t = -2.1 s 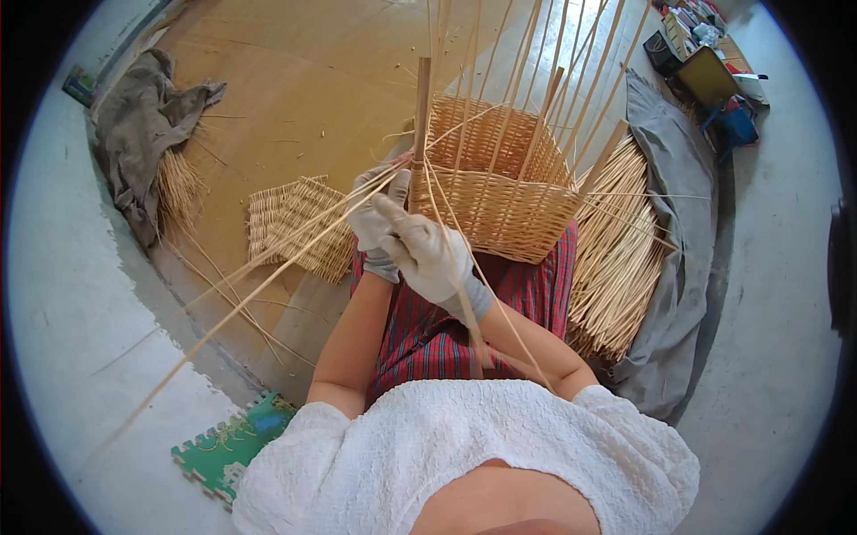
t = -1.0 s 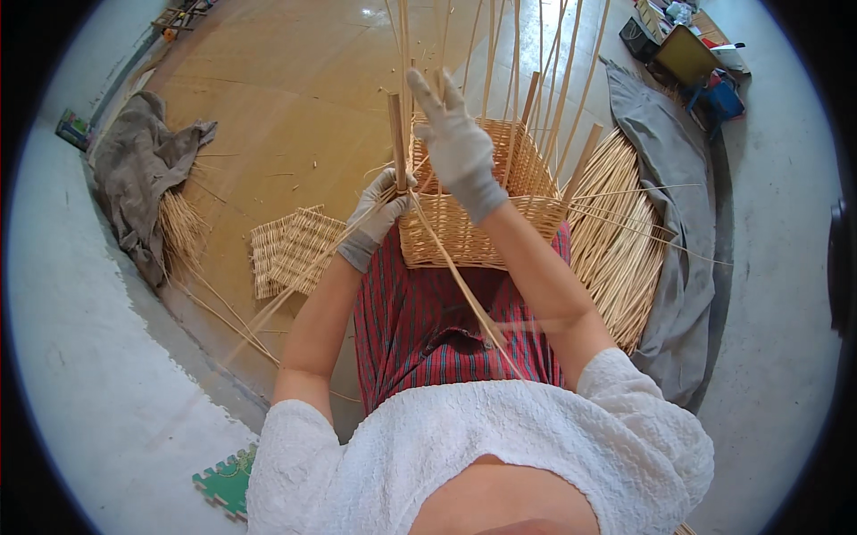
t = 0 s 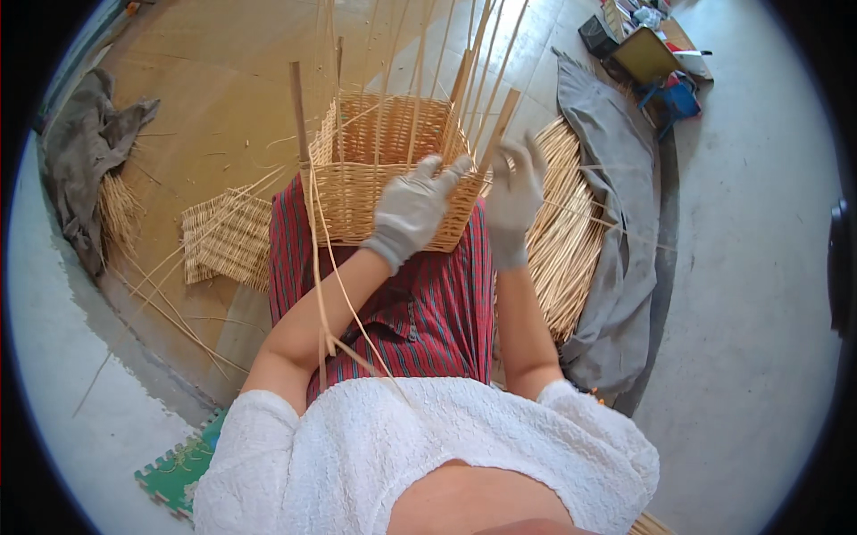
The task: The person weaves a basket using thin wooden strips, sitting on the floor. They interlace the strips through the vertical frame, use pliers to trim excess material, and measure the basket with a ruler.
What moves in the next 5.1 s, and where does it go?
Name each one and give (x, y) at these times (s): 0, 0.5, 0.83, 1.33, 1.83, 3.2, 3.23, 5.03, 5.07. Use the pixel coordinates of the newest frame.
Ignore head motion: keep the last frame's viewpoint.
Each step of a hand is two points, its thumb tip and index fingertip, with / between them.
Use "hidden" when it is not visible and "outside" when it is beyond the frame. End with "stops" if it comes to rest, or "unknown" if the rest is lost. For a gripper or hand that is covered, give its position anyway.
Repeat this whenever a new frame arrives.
woven wicker basket: (388, 177) (396, 173) (407, 173) (398, 167) (396, 174) (397, 169) (399, 170) (407, 171) (410, 174)
left hand: (440, 190)/(465, 159) (329, 192)/(316, 181) (321, 178)/(311, 163) (367, 170)/(350, 125) (376, 163)/(366, 117) (330, 174)/(331, 150) (332, 172)/(332, 151) (323, 188)/(314, 159) (324, 189)/(315, 160)
right hand: (496, 158)/(515, 133) (489, 175)/(499, 159) (300, 250)/(289, 236) (416, 155)/(411, 143) (469, 169)/(478, 151) (374, 218)/(365, 203) (382, 205)/(377, 189) (339, 103)/(344, 93) (344, 102)/(350, 88)

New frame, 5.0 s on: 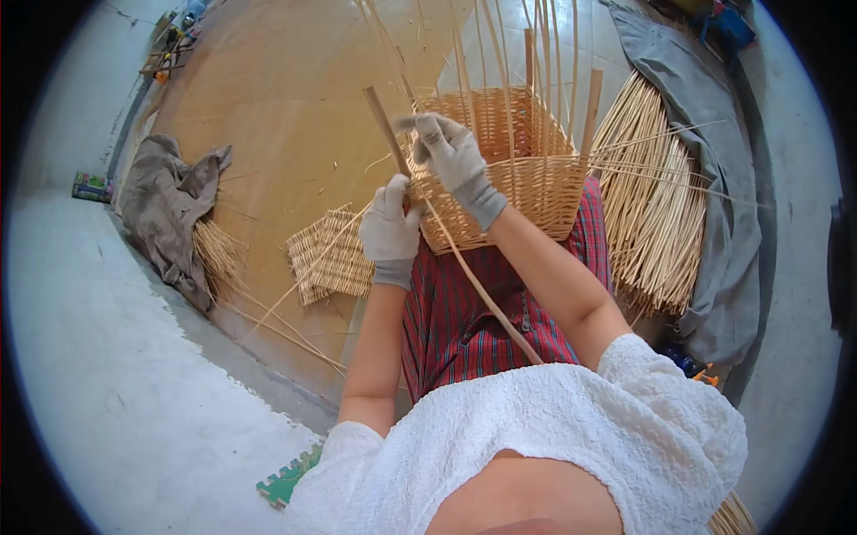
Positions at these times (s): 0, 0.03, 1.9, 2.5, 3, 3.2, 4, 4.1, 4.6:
woven wicker basket: (498, 171) (503, 174) (491, 170) (488, 171) (486, 181) (504, 197) (499, 173) stops
left hand: (419, 206)/(402, 181) (420, 207)/(404, 181) (416, 179)/(417, 161) (461, 201)/(450, 189) (510, 172)/(488, 139) (511, 246)/(502, 203) (431, 187)/(388, 165) (435, 185)/(392, 172) (425, 209)/(407, 205)
right hand: (410, 125)/(411, 110) (414, 123)/(414, 105) (479, 205)/(467, 195) (618, 223)/(617, 205) (577, 166)/(575, 154) (601, 125)/(592, 125) (565, 194)/(575, 171) (535, 217)/(533, 200) (471, 225)/(459, 214)

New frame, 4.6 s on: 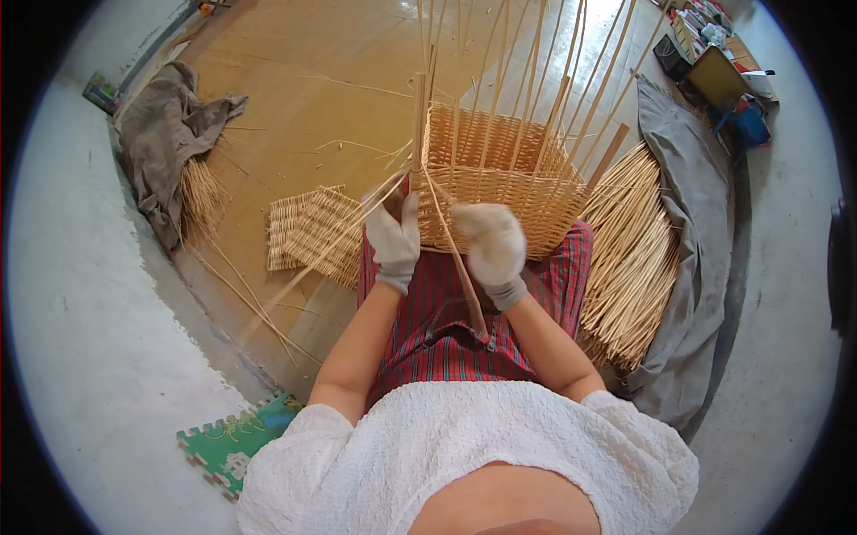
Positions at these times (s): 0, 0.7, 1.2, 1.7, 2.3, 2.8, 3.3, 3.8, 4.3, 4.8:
left hand: (422, 199)/(407, 190) (456, 208)/(462, 164) (506, 208)/(514, 160) (455, 200)/(448, 188) (428, 179)/(413, 167) (434, 169)/(432, 159) (424, 192)/(411, 177) (486, 162)/(479, 149) (428, 202)/(414, 176) (462, 212)/(462, 171)
right hand: (461, 222)/(455, 207) (500, 107)/(514, 68) (544, 132)/(545, 101) (484, 243)/(478, 224) (503, 182)/(497, 179) (457, 100)/(455, 58) (528, 208)/(519, 187) (517, 120)/(523, 94) (538, 169)/(526, 151) (507, 159)/(495, 162)

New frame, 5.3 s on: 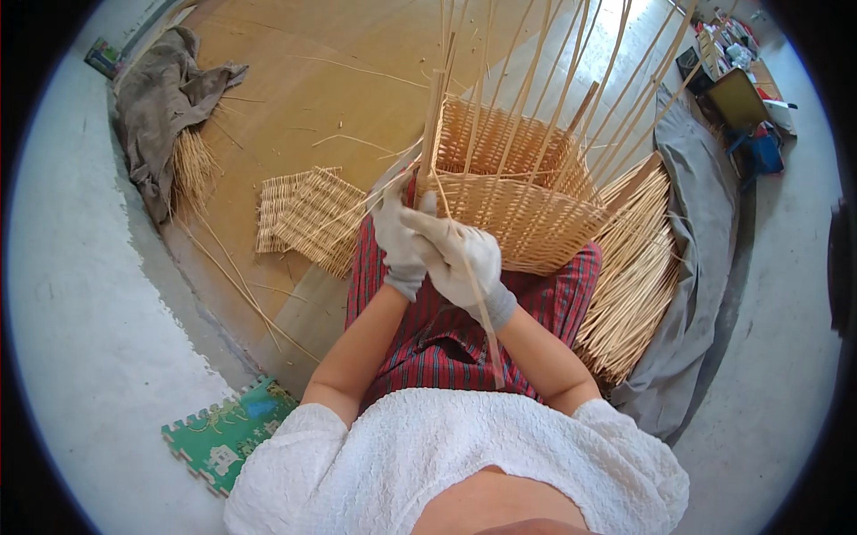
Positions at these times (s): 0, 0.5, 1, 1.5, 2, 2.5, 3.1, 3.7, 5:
woven wicker basket: (512, 190) (514, 195) (511, 194) (512, 199) (516, 195) (469, 186) (463, 179) (461, 178) (450, 170)
red-handled pruning shears: hidden hidden hidden hidden hidden (598, 410) (504, 411) (514, 404) hidden
left hand: (431, 199)/(413, 184) (435, 187)/(421, 166) (415, 180)/(425, 157) (429, 175)/(434, 167) (421, 167)/(423, 159) (365, 154)/(358, 145) (399, 163)/(367, 143) (400, 162)/(363, 157) (393, 162)/(354, 158)
right hand: (416, 242)/(406, 220) (410, 276)/(394, 256) (464, 275)/(447, 261) (482, 101)/(469, 74) (455, 170)/(458, 160) (571, 290)/(570, 278) (493, 420)/(496, 421) (504, 409)/(505, 410) (519, 385)/(518, 382)

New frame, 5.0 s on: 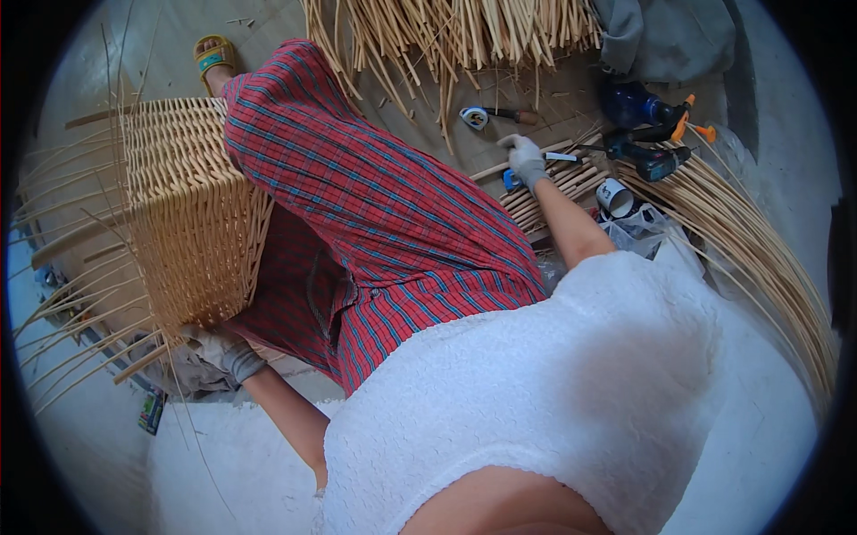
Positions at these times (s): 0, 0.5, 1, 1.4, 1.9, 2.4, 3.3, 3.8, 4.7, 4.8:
woven wicker basket: (194, 214) (201, 205) (200, 203) (169, 258) (158, 361) (155, 337) (169, 271) (170, 247) (176, 234) (174, 243)
red-handled pruning shears: hidden (528, 158) (544, 63) (322, 176) (172, 346) (170, 341) (155, 426) (136, 396) (116, 375) (114, 376)
left hand: (181, 321)/(188, 321) (177, 320)/(184, 310) (199, 298)/(200, 290) (209, 320)/(196, 319) (210, 375)/(187, 381) (200, 358)/(175, 354) (154, 260)/(144, 244) (234, 239)/(189, 209) (176, 176)/(148, 156) (156, 183)/(134, 162)
right hand: (505, 147)/(504, 142) (532, 173)/(539, 167) (516, 86)/(517, 93) (353, 207)/(316, 146) (203, 264)/(158, 269) (191, 257)/(158, 263) (109, 313)/(113, 312) (92, 278)/(95, 275) (75, 240)/(77, 242) (77, 240)/(77, 242)

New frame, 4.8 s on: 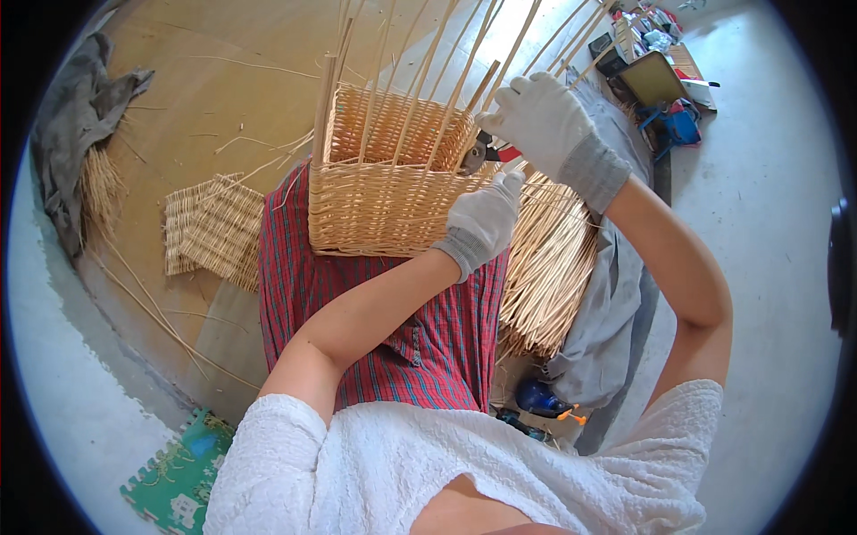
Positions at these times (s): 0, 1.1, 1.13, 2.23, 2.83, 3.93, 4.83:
woven wicker basket: (399, 177) (396, 179) (397, 178) (386, 177) (393, 180) (403, 191) (407, 197)
red-handled pruning shears: (490, 154) (556, 175) (558, 175) (520, 209) (512, 223) (516, 247) (402, 147)
left hand: (509, 202)/(513, 179) (528, 246)/(530, 242) (528, 243)/(530, 238) (459, 233)/(451, 217) (490, 183)/(489, 176) (318, 166)/(317, 149) (351, 199)/(350, 174)
right hand: (517, 133)/(506, 123) (583, 165)/(570, 147) (584, 163)/(572, 147) (480, 222)/(484, 216) (488, 231)/(482, 220) (483, 255)/(484, 245) (449, 129)/(427, 114)

